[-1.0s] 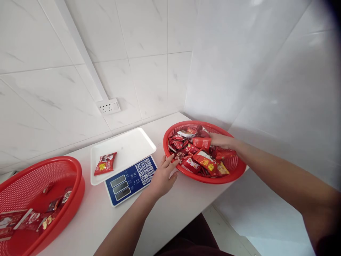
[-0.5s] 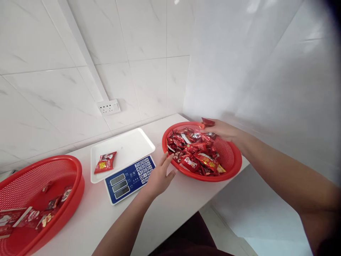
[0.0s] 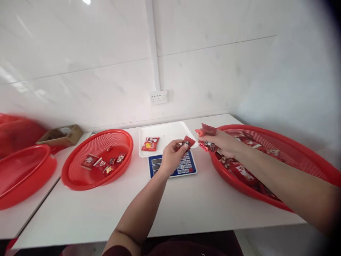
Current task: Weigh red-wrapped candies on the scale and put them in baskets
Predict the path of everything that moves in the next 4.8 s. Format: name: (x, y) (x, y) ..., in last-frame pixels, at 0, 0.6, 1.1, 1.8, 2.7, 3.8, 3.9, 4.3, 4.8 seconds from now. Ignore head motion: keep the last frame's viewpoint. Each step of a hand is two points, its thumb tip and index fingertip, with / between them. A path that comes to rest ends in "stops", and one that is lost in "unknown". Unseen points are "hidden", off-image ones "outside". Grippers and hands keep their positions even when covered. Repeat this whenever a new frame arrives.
red plastic basket: (98, 159) (98, 159) (98, 159) (98, 159) (98, 159) (98, 159) (98, 159) (98, 159) (92, 150)
handful of red candies: (208, 140) (177, 137) (201, 177) (193, 207) (187, 200) (188, 198) (187, 198) (181, 195) (181, 192)
small dark red candy: (188, 143) (161, 139) stops
small orange-red candy: (200, 132) (171, 140) (175, 141) stops
red packet with pale lettering: hidden hidden (190, 159) (168, 143) stops
small red and white candy: hidden hidden hidden hidden (175, 194) (162, 146) stops
left hand: (187, 143)/(186, 140) (153, 148)/(152, 140) (166, 192)/(167, 180) (161, 156)/(161, 146) (180, 196)/(182, 191) (168, 188)/(171, 185) (169, 198)/(172, 196) (150, 187)/(152, 179) (110, 166)/(97, 158)
right hand: (197, 139)/(197, 135) (170, 135)/(170, 136) (182, 166)/(181, 168) (182, 188)/(177, 194) (182, 190)/(178, 187) (186, 198)/(181, 190) (185, 198)/(179, 191) (179, 194)/(175, 187) (181, 191)/(176, 184)

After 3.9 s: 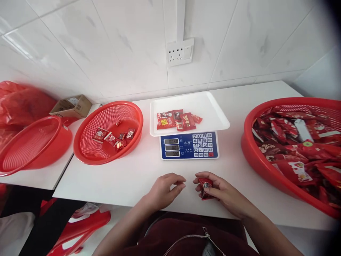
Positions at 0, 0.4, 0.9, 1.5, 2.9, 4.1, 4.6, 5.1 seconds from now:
red plastic basket: (109, 132) (109, 132) (99, 124) (91, 119) hidden (42, 134) stops
red plastic basket: (32, 145) (32, 145) (32, 145) (27, 145) (103, 153) stops
red packet with yellow label: (165, 120) (165, 120) (165, 120) (165, 120) (165, 120) (165, 121) (148, 111) (119, 163)
handful of red candies: (206, 187) (198, 181) (198, 179) (199, 179) (201, 181) (201, 182) (201, 184) (202, 184)
left hand: (184, 184)/(187, 181) (163, 170)/(165, 161) (119, 143)/(104, 133) (65, 149)/(42, 147) unknown
right hand: (203, 187)/(196, 176) (196, 181)/(190, 172) (198, 178)/(193, 169) (199, 176)/(193, 167) (199, 177)/(193, 169) (198, 176)/(192, 169) (199, 178)/(192, 172) (199, 179)/(192, 173)

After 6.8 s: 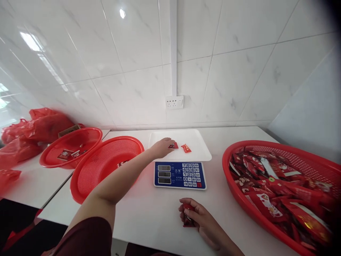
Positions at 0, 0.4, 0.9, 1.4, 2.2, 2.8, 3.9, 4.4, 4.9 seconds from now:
small dark red candy: (173, 145) (149, 142) hidden hidden hidden hidden hidden hidden hidden
flat red packet: hidden hidden hidden hidden hidden (297, 184) (176, 147) stops
left hand: (173, 148)/(174, 144) (150, 145)/(153, 143) (181, 153)/(191, 151) (142, 167)/(141, 156) (136, 159)/(136, 150) (190, 209)/(197, 210) (188, 206)/(194, 206) stops
right hand: (184, 208)/(180, 202) (183, 209)/(179, 204) (184, 209)/(179, 204) (181, 214)/(176, 208) (184, 210)/(181, 198) (295, 188)/(290, 177) (232, 142)/(236, 126) (302, 179)/(300, 183) (297, 185)/(292, 180)

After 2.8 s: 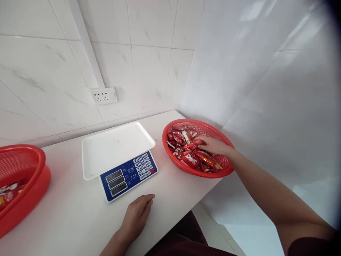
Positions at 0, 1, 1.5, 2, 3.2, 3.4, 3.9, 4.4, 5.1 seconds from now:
flat red packet: (198, 142) (121, 148) stops
small red and white candy: hidden hidden hidden hidden (204, 126) (195, 124) (125, 155) stops
dark red packet with white label: hidden hidden hidden hidden (214, 133) (206, 131) (146, 146) (128, 142) (161, 141)
right hand: (198, 145)/(195, 140) (165, 127)/(164, 114) (198, 138)/(198, 140) (198, 142)/(196, 140) (205, 128)/(204, 125) (198, 125)/(197, 123) (133, 145)/(131, 142) (113, 136)/(113, 135) (156, 137)/(152, 136)

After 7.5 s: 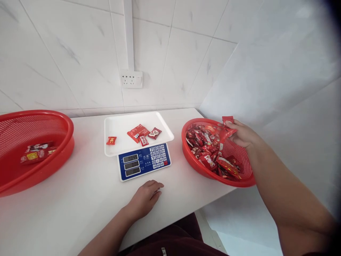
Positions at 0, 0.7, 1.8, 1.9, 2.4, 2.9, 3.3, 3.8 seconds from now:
red packet with yellow picture: (226, 133) (158, 131) (126, 135) stops
plain red candy packet: (228, 120) (156, 113) (142, 118) (142, 117) (165, 177) (168, 185) stops
left hand: (158, 192)/(165, 187) (158, 195)/(163, 189) (154, 196)/(159, 189) (155, 196)/(160, 190) (155, 197)/(160, 189) (157, 203)/(162, 192) (101, 181)/(104, 177) (136, 142)/(144, 141)
right hand: (225, 124)/(226, 122) (151, 116)/(155, 117) (137, 115)/(138, 115) (139, 114)/(139, 114) (163, 176)/(162, 180) (167, 184)/(161, 180) stops

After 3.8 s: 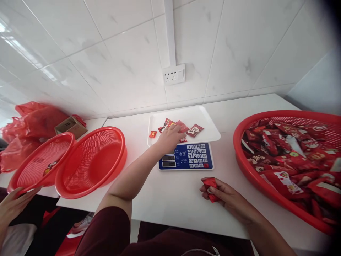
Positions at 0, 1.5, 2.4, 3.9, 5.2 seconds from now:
red plastic basket: (92, 162) (106, 148) (104, 143) stops
flat red packet: (182, 128) (182, 128) (182, 128) (182, 128) (141, 116)
small red and white candy: (183, 138) (208, 191) (206, 190) stops
tiny orange candy: (153, 134) (153, 134) hidden (157, 126) hidden
dark red packet with white label: (195, 130) (195, 130) (195, 130) (195, 130) (141, 107)
red packet with yellow picture: (167, 126) (167, 126) (168, 132) (99, 151) (99, 151)
plain red candy packet: (212, 188) (214, 198) stops
left hand: (176, 136)/(185, 137) (131, 156)/(129, 148) (165, 138)/(166, 129) (160, 128)/(163, 125) (144, 111)/(141, 110)
right hand: (210, 186)/(202, 183) (206, 190)/(205, 192) (205, 191)/(203, 191) stops

